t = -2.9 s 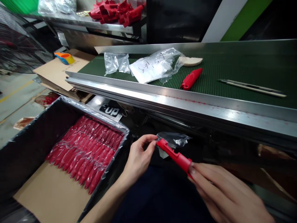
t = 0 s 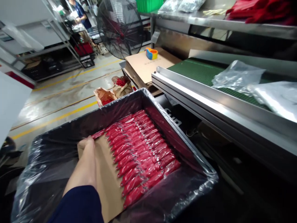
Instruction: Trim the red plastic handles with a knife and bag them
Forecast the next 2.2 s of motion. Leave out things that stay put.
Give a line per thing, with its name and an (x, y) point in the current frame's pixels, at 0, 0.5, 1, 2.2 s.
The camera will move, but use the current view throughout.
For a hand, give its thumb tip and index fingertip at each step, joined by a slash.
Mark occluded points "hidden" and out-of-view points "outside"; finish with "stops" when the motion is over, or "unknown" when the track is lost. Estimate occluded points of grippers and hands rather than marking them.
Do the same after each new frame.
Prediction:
red plastic handle: (96, 135) hidden hidden (119, 144)
small clear plastic bag: (96, 135) hidden hidden (119, 144)

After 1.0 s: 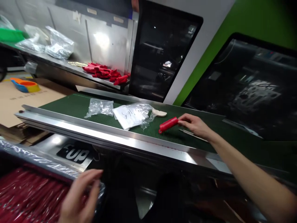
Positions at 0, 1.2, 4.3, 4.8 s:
red plastic handle: (168, 125) (179, 211) (125, 207) outside
small clear plastic bag: hidden hidden (142, 135) (142, 197)
left hand: (107, 184)/(109, 173) outside/(164, 202) (138, 198)/(131, 200) (135, 201)/(124, 209)
right hand: (177, 122)/(177, 122) (200, 217)/(196, 210) (149, 141)/(150, 149) (152, 194)/(151, 198)

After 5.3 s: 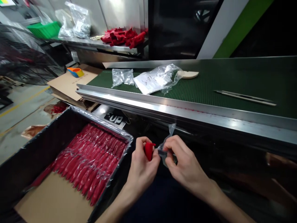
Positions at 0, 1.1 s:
red plastic handle: (148, 151) (169, 166)
small clear plastic bag: (167, 144) (160, 154)
left hand: (155, 150)/(150, 145) (159, 148)/(159, 152)
right hand: (169, 154)/(165, 156) (195, 188)/(178, 178)

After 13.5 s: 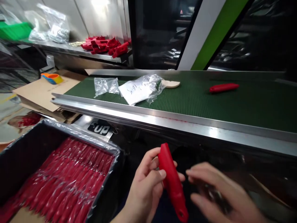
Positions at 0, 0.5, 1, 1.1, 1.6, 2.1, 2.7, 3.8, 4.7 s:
red plastic handle: (173, 181) (167, 173) (172, 169) (174, 168) (186, 170) (180, 167) (170, 170) (165, 206) (157, 198)
slim trimming knife: (214, 197) (216, 210) outside (220, 222) (241, 200) (222, 188) (215, 218) (199, 181) (192, 211)
left hand: (165, 169)/(164, 150) (160, 161)/(161, 147) (162, 158)/(160, 146) (163, 159)/(160, 145) (167, 169)/(164, 160) (163, 165)/(164, 161) (160, 161)/(157, 154) (165, 193)/(172, 180) (157, 177)/(163, 168)

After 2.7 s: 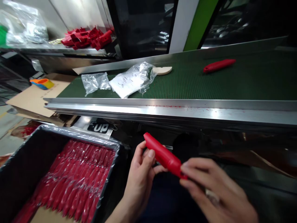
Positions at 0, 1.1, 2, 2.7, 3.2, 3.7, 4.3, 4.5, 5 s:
red plastic handle: (165, 157) (158, 191) (151, 184) (149, 190) (151, 192) (153, 195) (150, 196) (153, 199) (151, 200)
slim trimming knife: (210, 195) (191, 162) (186, 191) (187, 160) (189, 163) (200, 148) (189, 170) (190, 160) (191, 171)
left hand: (154, 150)/(152, 143) (158, 179)/(165, 166) (150, 165)/(156, 155) (162, 177)/(158, 164) (167, 185)/(160, 172) (166, 186)/(162, 176) (157, 182)/(163, 170) (157, 190)/(167, 176) (154, 178)/(170, 178)
right hand: (188, 180)/(182, 171) (188, 166)/(171, 159) (178, 193)/(161, 189) (188, 170)/(170, 161) (184, 169)/(166, 161) (191, 156)/(176, 147) (187, 171)/(168, 166) (187, 166)/(171, 159) (186, 174)/(169, 168)

